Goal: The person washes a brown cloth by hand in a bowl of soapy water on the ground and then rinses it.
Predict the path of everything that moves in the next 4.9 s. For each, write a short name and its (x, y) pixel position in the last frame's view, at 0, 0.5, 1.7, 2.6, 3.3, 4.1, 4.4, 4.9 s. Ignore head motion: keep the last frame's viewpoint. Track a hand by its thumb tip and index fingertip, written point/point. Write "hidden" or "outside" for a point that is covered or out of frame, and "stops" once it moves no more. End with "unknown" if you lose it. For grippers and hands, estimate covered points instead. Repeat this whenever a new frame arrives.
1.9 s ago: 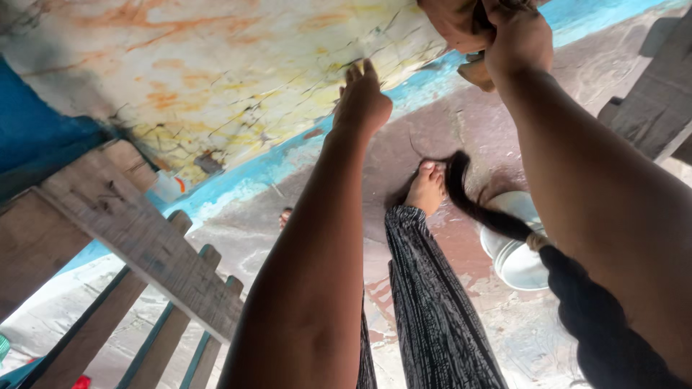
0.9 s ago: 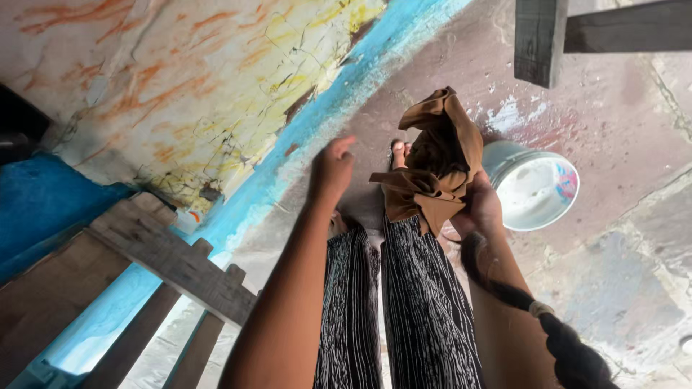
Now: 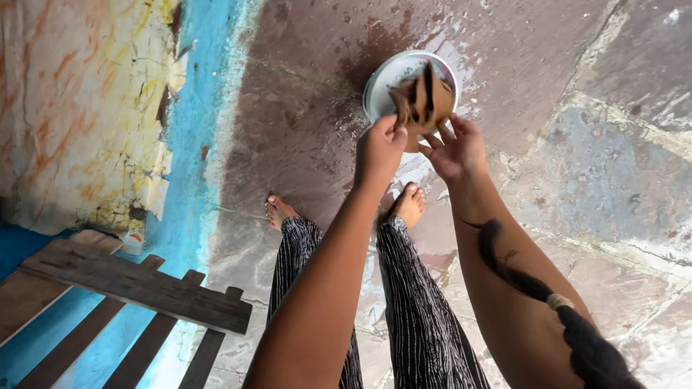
brown cloth: (422, 103) (406, 80) (404, 77) (636, 109) outside outside outside outside
white plastic bucket: (411, 95) (411, 95) (414, 91) (683, 134) outside outside stops
left hand: (402, 127)/(398, 115) (384, 88)/(381, 91) (376, 105)/(369, 97) (636, 104)/(618, 106) outside outside outside outside
right hand: (456, 122)/(443, 116) (462, 120)/(453, 117) (430, 134)/(421, 132) outside outside outside outside outside

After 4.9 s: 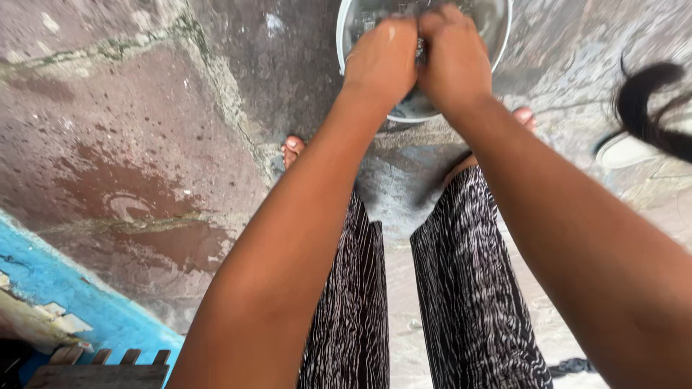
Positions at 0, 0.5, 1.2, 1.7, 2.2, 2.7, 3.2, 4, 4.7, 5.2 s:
brown cloth: (419, 49) (421, 40) (429, 49) (437, 57) (436, 64) (436, 70) (435, 75) (438, 73) (431, 37) (421, 63)
left hand: (403, 63)/(405, 42) (399, 51)/(398, 22) (404, 79)/(403, 67) (414, 95)/(411, 14) (399, 68)/(396, 68) (406, 59)/(406, 45) (440, 86)/(404, 64) outside/(429, 9) (452, 107)/(422, 41) (390, 37)/(380, 24)
right hand: (423, 58)/(421, 40) (447, 59)/(434, 31) (427, 76)/(431, 61) (446, 70)/(448, 51) (423, 80)/(425, 75) (432, 69)/(439, 67) (406, 5)/(392, 7) (477, 50)/(432, 48) outside/(416, 7) outside/(435, 1)

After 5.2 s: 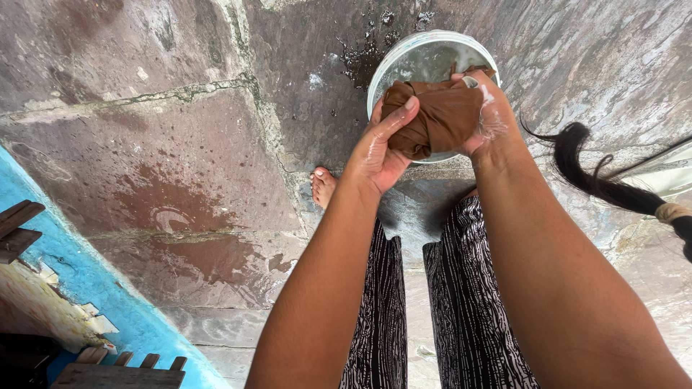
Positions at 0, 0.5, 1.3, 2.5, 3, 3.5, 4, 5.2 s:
brown cloth: (435, 116) (438, 129) (434, 121) (438, 130) (434, 169) (426, 125) (452, 137) (464, 196)
left hand: (412, 105)/(404, 88) (428, 88)/(442, 91) (459, 94)/(452, 90) (378, 102)/(370, 99) (489, 131)/(483, 139) (467, 86)/(453, 85) (440, 82)/(432, 72) (515, 148)/(494, 158)
right hand: (460, 71)/(446, 72) (429, 149)/(449, 132) (409, 189)/(417, 167) (463, 114)/(478, 88) (377, 239)/(403, 246) (405, 199)/(403, 197) (434, 197)/(467, 180) (374, 306)/(414, 306)

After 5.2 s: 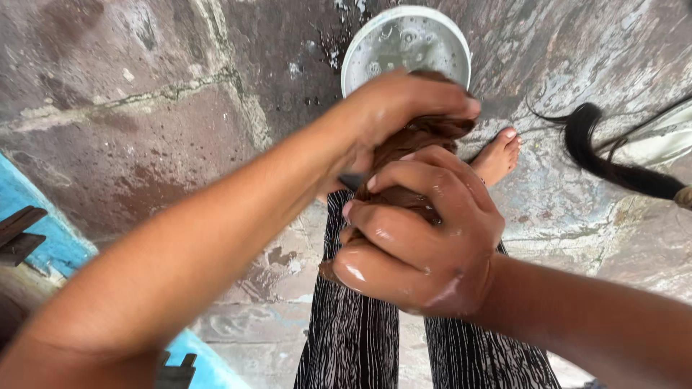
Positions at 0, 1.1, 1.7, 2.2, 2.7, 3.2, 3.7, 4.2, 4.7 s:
brown cloth: (411, 151) (416, 111) (328, 94) (173, 209) (120, 308) (180, 304) (161, 313) (160, 245) hidden
left hand: (467, 104)/(452, 119) (449, 55)/(446, 62) (287, 47)/(304, 37) (135, 240)/(89, 235) (95, 375)/(66, 366) outside outside (158, 319)/(155, 308) (198, 234)/(164, 231)
right hand: (319, 258)/(353, 252) (373, 179)/(371, 170) (357, 119)/(343, 116) (218, 156)/(238, 163) (170, 273)/(141, 266) (208, 316)/(203, 289) (151, 311)/(129, 304) (191, 271)/(182, 249) unknown

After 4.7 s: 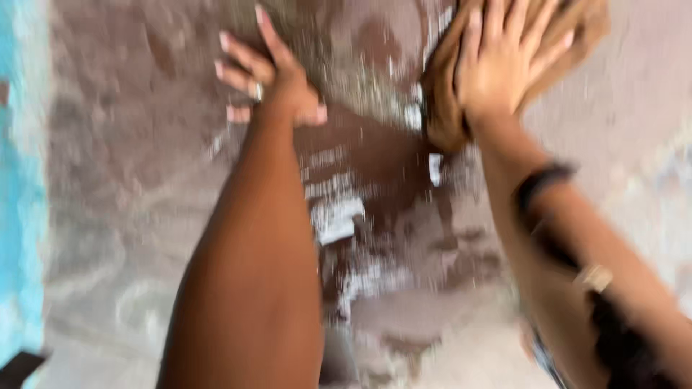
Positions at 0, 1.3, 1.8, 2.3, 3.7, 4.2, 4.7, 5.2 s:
brown cloth: hidden outside outside outside outside (65, 128) (200, 97) (281, 188)
left hand: (316, 103)/(257, 41) (307, 1)/outside outside outside (178, 190)/(77, 140) (59, 204)/(73, 180) (68, 177)/(72, 142) (115, 190)/(119, 164)

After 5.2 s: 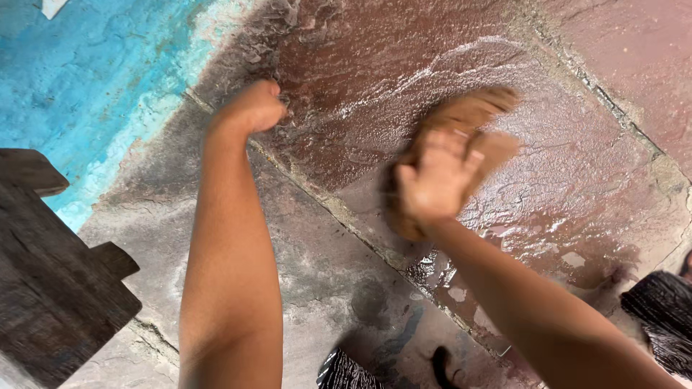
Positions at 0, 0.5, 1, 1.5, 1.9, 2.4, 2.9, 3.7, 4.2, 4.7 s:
brown cloth: (454, 151) (439, 182) (541, 261) (634, 182) (616, 320) (485, 222) (490, 227) (346, 238) (227, 180) (210, 245)
left hand: (273, 114)/(278, 96) (359, 49)/(360, 36) (466, 111)/(466, 112) (417, 168)/(412, 141) (402, 301)/(417, 231) (393, 284)/(383, 246) (354, 326)/(282, 295) (211, 315)/(181, 301) (204, 318)/(175, 305) (208, 321)/(168, 311)
right hand: (409, 165)/(440, 130) (453, 196)/(444, 165) (492, 265)/(518, 237) (623, 182)/(634, 151) (574, 306)/(604, 285) (457, 225)/(450, 193) (462, 216)/(473, 185) (305, 264)/(310, 225) (177, 199)/(168, 174) (202, 283)/(158, 267)

